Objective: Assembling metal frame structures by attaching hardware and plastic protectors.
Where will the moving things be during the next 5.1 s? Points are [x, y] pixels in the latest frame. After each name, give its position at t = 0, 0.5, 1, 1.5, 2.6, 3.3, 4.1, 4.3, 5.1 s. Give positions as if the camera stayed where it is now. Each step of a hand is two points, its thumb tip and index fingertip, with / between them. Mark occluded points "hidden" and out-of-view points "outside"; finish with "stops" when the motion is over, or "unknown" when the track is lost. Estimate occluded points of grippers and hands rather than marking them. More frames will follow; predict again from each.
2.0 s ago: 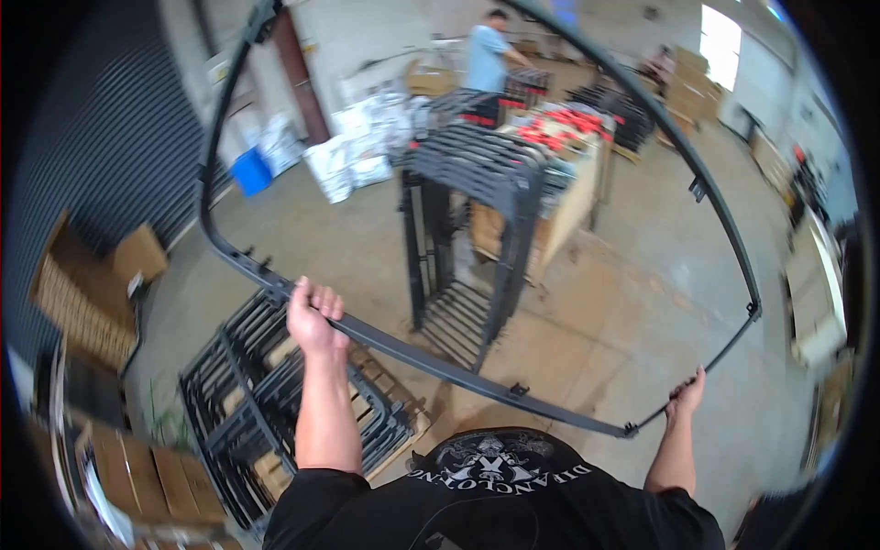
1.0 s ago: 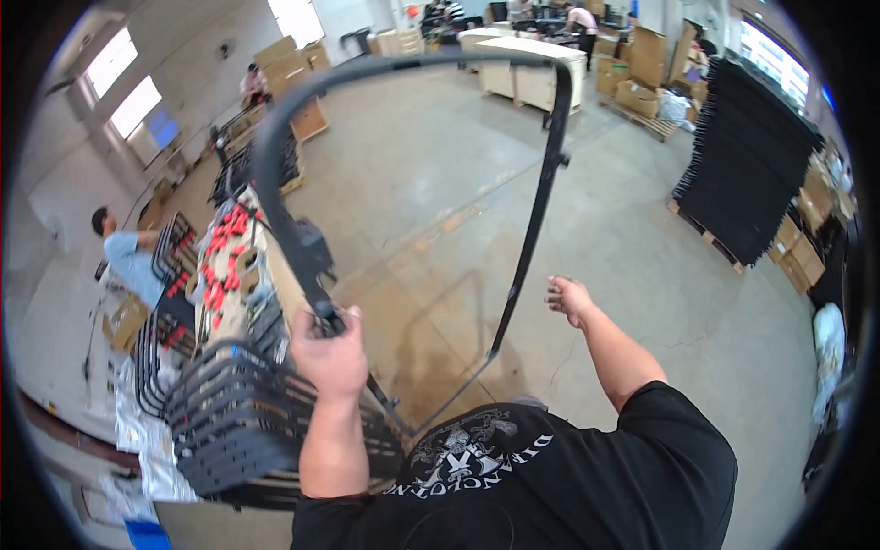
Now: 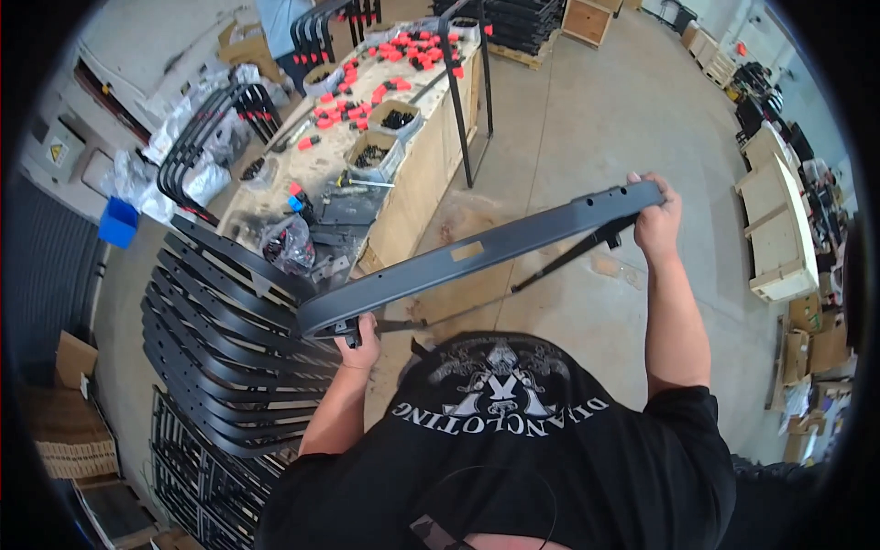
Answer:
black metal loop frame: [481, 254] [430, 209] [394, 180] [355, 161] [373, 139] [377, 146] [372, 152] stops
handful of black bolts: hidden hidden hidden hidden hidden hidden [407, 109] [429, 99] [515, 134]
left hand: [362, 312]/[363, 313] [366, 297]/[366, 300] [385, 330]/[363, 342] [288, 238]/[296, 246] [344, 140]/[337, 153] [336, 154]/[329, 164] [329, 154]/[315, 156] [386, 163]/[378, 160] [396, 164]/[389, 170]
right hand: [630, 177]/[635, 194] [472, 84]/[487, 94] [429, 103]/[432, 99] [395, 104]/[389, 98] [455, 96]/[457, 104] [403, 141]/[398, 147] [396, 108]/[400, 112] [419, 97]/[421, 100] [506, 126]/[508, 131]

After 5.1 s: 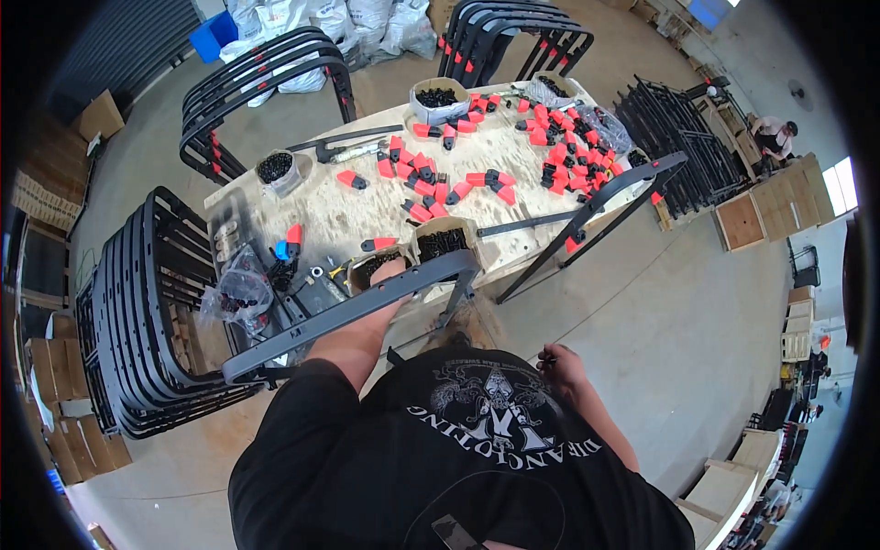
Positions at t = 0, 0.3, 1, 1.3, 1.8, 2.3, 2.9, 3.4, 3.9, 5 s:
red and black plastic clip: [502, 179] [502, 179] [502, 179] [502, 179] [502, 179] [502, 179] [503, 176] [515, 223] [434, 333] [339, 316]
red and black plastic clip: [505, 194] [505, 194] [505, 194] [505, 194] [505, 194] [505, 194] [504, 198] [509, 258] [423, 362] [472, 329]
handful of black bolts: [546, 362] [545, 352] [535, 323] [507, 321] [491, 320] hidden hidden hidden [466, 334] hidden
left hand: [413, 271]/[404, 266] [405, 270]/[397, 265] [391, 269]/[383, 266] [398, 283]/[393, 276] [453, 335]/[448, 312] [306, 277]/[306, 278] [283, 261]/[280, 269] [363, 285]/[355, 280] [433, 345]/[434, 326] [382, 330]/[366, 329]
right hand: [548, 345]/[545, 348] [544, 336]/[542, 339] [530, 308]/[528, 311] [501, 305]/[498, 310] [486, 296]/[483, 310] [503, 208]/[509, 218] [497, 195]/[505, 190] [512, 250]/[501, 219] [440, 365]/[442, 328] [474, 348]/[480, 343]

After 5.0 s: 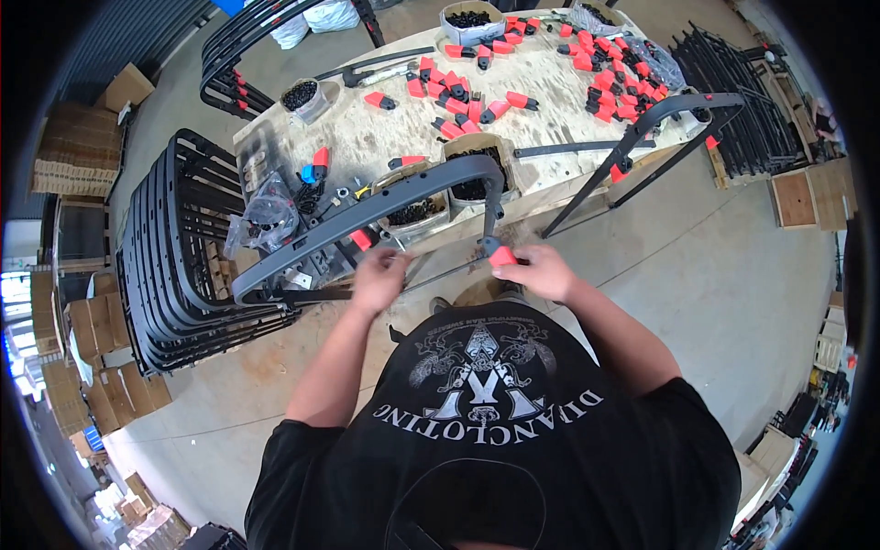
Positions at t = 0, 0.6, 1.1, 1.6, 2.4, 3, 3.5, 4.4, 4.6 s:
red and black plastic clip: [499, 253] [465, 256] [478, 255] [489, 255] [505, 241] [502, 219] [505, 233] [506, 214] [506, 214]
handful of black bolts: hidden [505, 256] [518, 262] [534, 244] hidden hidden hidden [526, 235] [518, 239]
left hand: [405, 251]/[391, 250] [484, 262]/[473, 247] [495, 266]/[488, 260] [501, 253]/[492, 247] [505, 241]/[505, 233] [502, 235]/[500, 228] [504, 235]/[507, 232] [491, 243]/[478, 233] [515, 251]/[511, 227]
right hand: [499, 274]/[508, 271] [494, 200]/[476, 254] [501, 240]/[491, 258] [521, 232]/[520, 239] [513, 214]/[514, 223] [500, 208]/[506, 220] [499, 205]/[489, 215] [520, 192]/[505, 226] [525, 187]/[494, 223]

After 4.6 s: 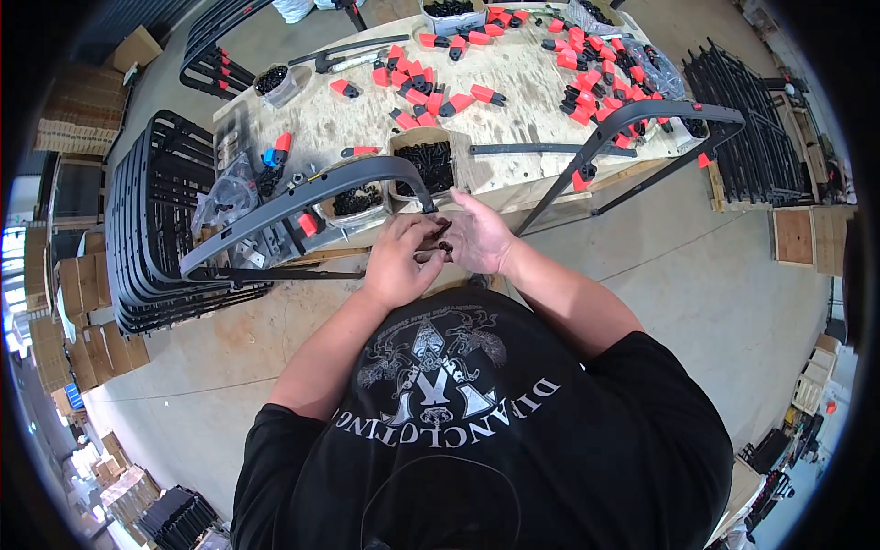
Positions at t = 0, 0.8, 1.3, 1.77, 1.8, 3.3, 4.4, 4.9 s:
left hand: [437, 254]/[434, 229] [421, 248]/[413, 239] [411, 225]/[412, 230] [417, 208]/[421, 222] [416, 208]/[420, 223] [415, 215]/[420, 222] [335, 235]/[331, 241] [318, 227]/[312, 231]
right hand: [456, 188]/[420, 223] [426, 233]/[420, 240] [440, 222]/[450, 221] [435, 219]/[447, 212] [435, 219]/[447, 212] [434, 219]/[444, 211] [496, 228]/[489, 231] [435, 274]/[428, 271]

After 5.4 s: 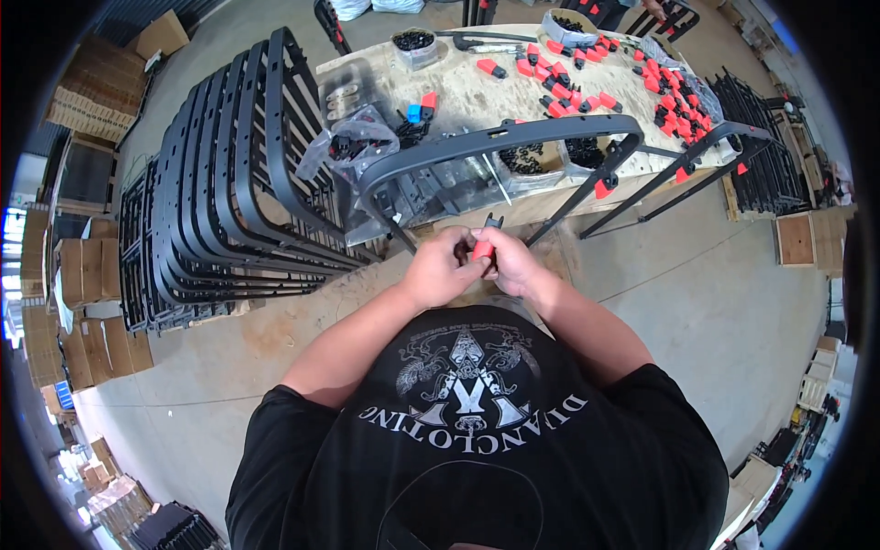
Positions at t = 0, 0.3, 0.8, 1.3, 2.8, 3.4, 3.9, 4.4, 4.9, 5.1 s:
red and black plastic clip: [485, 242] [445, 262] [405, 263] [402, 253] [401, 250] [399, 238] stops
left hand: [478, 260]/[468, 242] [430, 273]/[427, 256] [369, 253]/[371, 250] [372, 247]/[376, 247] [390, 249]/[382, 237] [415, 268]/[413, 256] [408, 260]/[402, 254] [387, 238]/[379, 246] stops
right hand: [478, 229]/[473, 243] [437, 250]/[442, 265] [391, 265]/[402, 259] [397, 272]/[399, 257] [402, 255]/[402, 253] [427, 219]/[410, 235] [415, 247]/[410, 256] [402, 237]/[404, 232] [401, 230]/[402, 235] [398, 226]/[403, 241]

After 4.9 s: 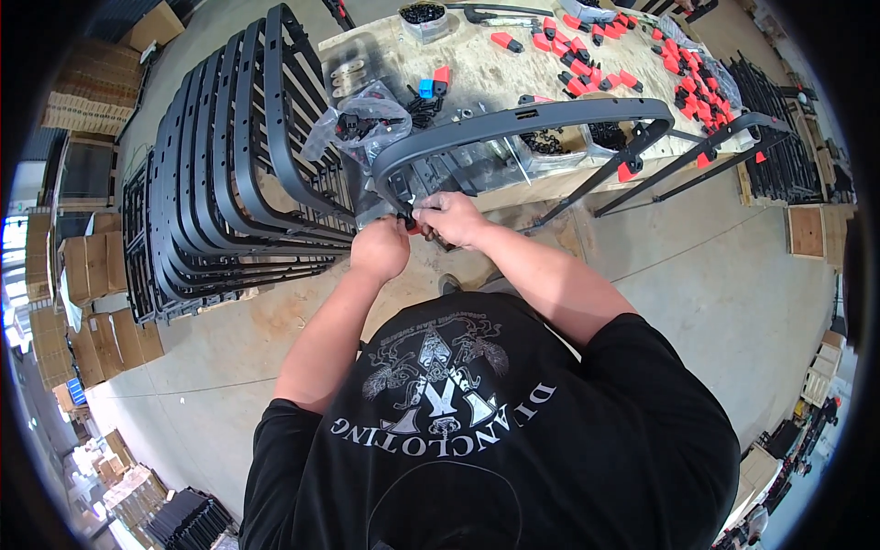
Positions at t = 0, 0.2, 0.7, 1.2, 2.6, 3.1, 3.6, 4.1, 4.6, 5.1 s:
yellow and black screwdriver: hidden hidden hidden hidden [486, 118] [477, 127] [484, 199] [448, 224] [428, 244] [426, 254]
silver socket wrench: hidden hidden hidden hidden [469, 123] [462, 126] [464, 164] [467, 232] [416, 259] [401, 241]
left hand: [401, 222]/[393, 234] [401, 222]/[393, 234] [402, 222]/[395, 232] [401, 222]/[395, 234] [484, 161]/[468, 159] [475, 142]/[452, 141] [485, 171]/[481, 167] [444, 260]/[443, 238] [427, 267]/[420, 260] [403, 259]/[397, 237]
right hand: [416, 214]/[418, 219] [412, 209]/[418, 225] [416, 201]/[422, 220] [411, 206]/[416, 216] [603, 283]/[611, 281] [634, 296]/[638, 296] [598, 241]/[594, 242] [445, 233]/[432, 230] [441, 261]/[443, 238] [427, 268]/[432, 253]

